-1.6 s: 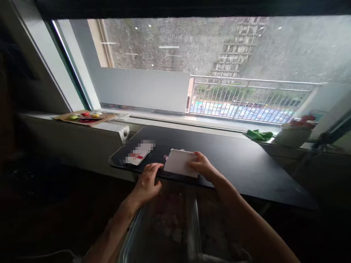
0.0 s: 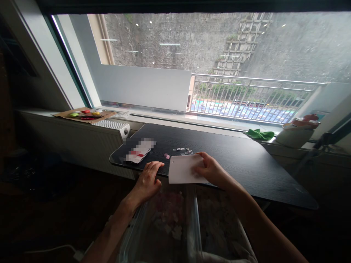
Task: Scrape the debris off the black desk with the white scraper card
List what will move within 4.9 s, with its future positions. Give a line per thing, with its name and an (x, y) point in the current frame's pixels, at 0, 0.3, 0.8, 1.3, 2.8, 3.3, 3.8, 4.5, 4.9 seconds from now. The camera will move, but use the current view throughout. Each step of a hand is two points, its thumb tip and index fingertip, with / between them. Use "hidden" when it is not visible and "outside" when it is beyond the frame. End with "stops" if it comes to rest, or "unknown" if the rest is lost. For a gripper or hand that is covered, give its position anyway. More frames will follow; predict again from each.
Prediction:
white scraper card: (185, 169) (212, 154) (199, 157) (224, 164) (231, 177) (215, 168) (200, 159) (213, 161) (212, 163)
right hand: (195, 169)/(194, 157) (221, 156)/(221, 146) (206, 160)/(206, 149) (234, 167)/(236, 157) (240, 180)/(237, 169) unknown

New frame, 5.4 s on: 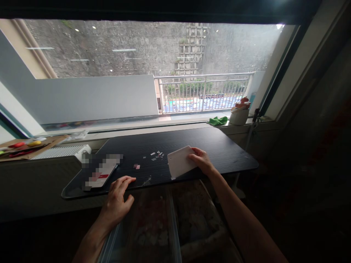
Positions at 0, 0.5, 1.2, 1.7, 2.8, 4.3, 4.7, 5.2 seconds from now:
white scraper card: (181, 161) (181, 161) (146, 155) (152, 152) (155, 144) (170, 147) (167, 147) (171, 145)
small paper debris: (156, 156) (156, 156) (138, 167) (141, 167) (152, 159) stops
left hand: (128, 194)/(135, 180) (128, 194)/(135, 180) (128, 197)/(138, 180) (128, 197)/(137, 181) (128, 196)/(137, 180) (148, 164)/(150, 162) (139, 167)/(142, 163) (140, 168)/(142, 164)
right hand: (189, 156)/(185, 151) (190, 154)/(187, 149) (152, 154)/(151, 152) (154, 152)/(154, 150) (161, 143)/(159, 141) (174, 147)/(174, 145) (171, 148)/(171, 146) (174, 145)/(175, 142)

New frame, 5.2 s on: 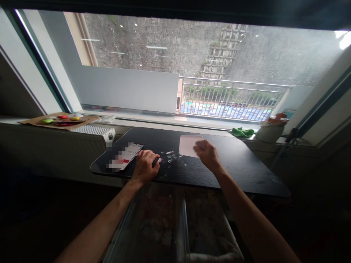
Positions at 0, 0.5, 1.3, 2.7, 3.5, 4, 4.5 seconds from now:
white scraper card: (192, 146) (204, 149) (216, 165) (220, 174) (183, 151) (188, 151) (220, 161)
left hand: (158, 161)/(160, 159) (157, 161)/(160, 159) (157, 161)/(159, 159) (157, 161)/(159, 159) (152, 163)/(155, 164) stops
right hand: (195, 147)/(195, 145) (209, 151)/(210, 149) (224, 167)/(222, 161) (227, 174)/(225, 168) (188, 153)/(190, 148) (192, 152)/(192, 147) (226, 163)/(226, 158)

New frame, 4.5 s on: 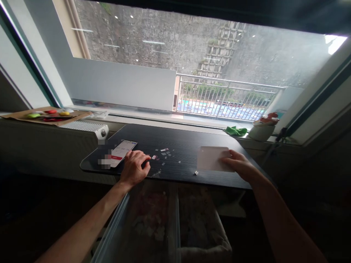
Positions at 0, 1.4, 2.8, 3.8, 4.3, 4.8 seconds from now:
white scraper card: (213, 159) (208, 163) (169, 147) (170, 148) (163, 145) (165, 150)
right hand: (219, 160)/(220, 156) (214, 164)/(215, 158) (175, 148)/(174, 143) (177, 149)/(175, 143) (171, 147)/(168, 142) (173, 151)/(170, 146)

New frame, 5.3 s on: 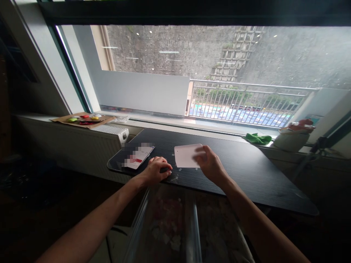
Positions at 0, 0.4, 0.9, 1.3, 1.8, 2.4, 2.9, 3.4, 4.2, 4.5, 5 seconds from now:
white scraper card: (189, 156) (189, 158) (187, 159) (186, 160) (237, 171) (236, 178) (234, 181) (231, 190) (198, 156) (198, 151) (185, 152)
small paper debris: (178, 169) (178, 169) (178, 169) (175, 170) (179, 159) (179, 159) (179, 159) (179, 159) (179, 159) (179, 159) (176, 163)
left hand: (169, 172)/(172, 171) (168, 171)/(168, 172) (158, 166)/(161, 165) (159, 168)/(163, 165) (162, 171)/(165, 165) (162, 172)/(164, 161) (162, 172)/(164, 161) (162, 172)/(165, 161) (163, 162)/(166, 161) (163, 164)/(167, 162) (160, 158)/(162, 151)
right hand: (196, 158)/(195, 153) (198, 161)/(196, 155) (195, 161)/(193, 155) (195, 162)/(193, 157) (246, 172)/(246, 167) (245, 181)/(244, 174) (242, 184)/(241, 176) (241, 191)/(235, 183) (201, 157)/(204, 155) (200, 154)/(203, 152) (189, 154)/(191, 151)

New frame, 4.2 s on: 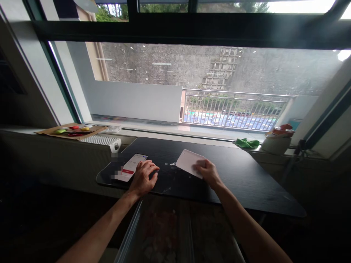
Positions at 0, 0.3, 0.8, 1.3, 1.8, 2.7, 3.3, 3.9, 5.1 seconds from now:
white scraper card: (191, 163) (191, 159) (178, 160) (168, 165) (173, 163) (182, 170) (191, 168) (190, 177) (190, 177)
small paper debris: (171, 167) (171, 167) (170, 171) (165, 177) (167, 177) stops
bag-lined waste bin: (214, 235) (214, 235) (214, 235) (214, 235) (214, 235) (214, 235) (214, 235) (213, 247) (227, 261)
left hand: (156, 172)/(159, 170) (156, 174)/(160, 171) (152, 167)/(155, 161) (142, 162)/(147, 158) (141, 162)/(146, 158) (156, 169)/(157, 165) (160, 175)/(161, 173) stops
right hand: (194, 165)/(197, 162) (192, 161)/(196, 159) (181, 162)/(184, 159) (173, 167)/(175, 163) (177, 167)/(178, 162) (185, 176)/(185, 175) (197, 175)/(196, 168) (217, 215)/(220, 219) (245, 250)/(234, 228)

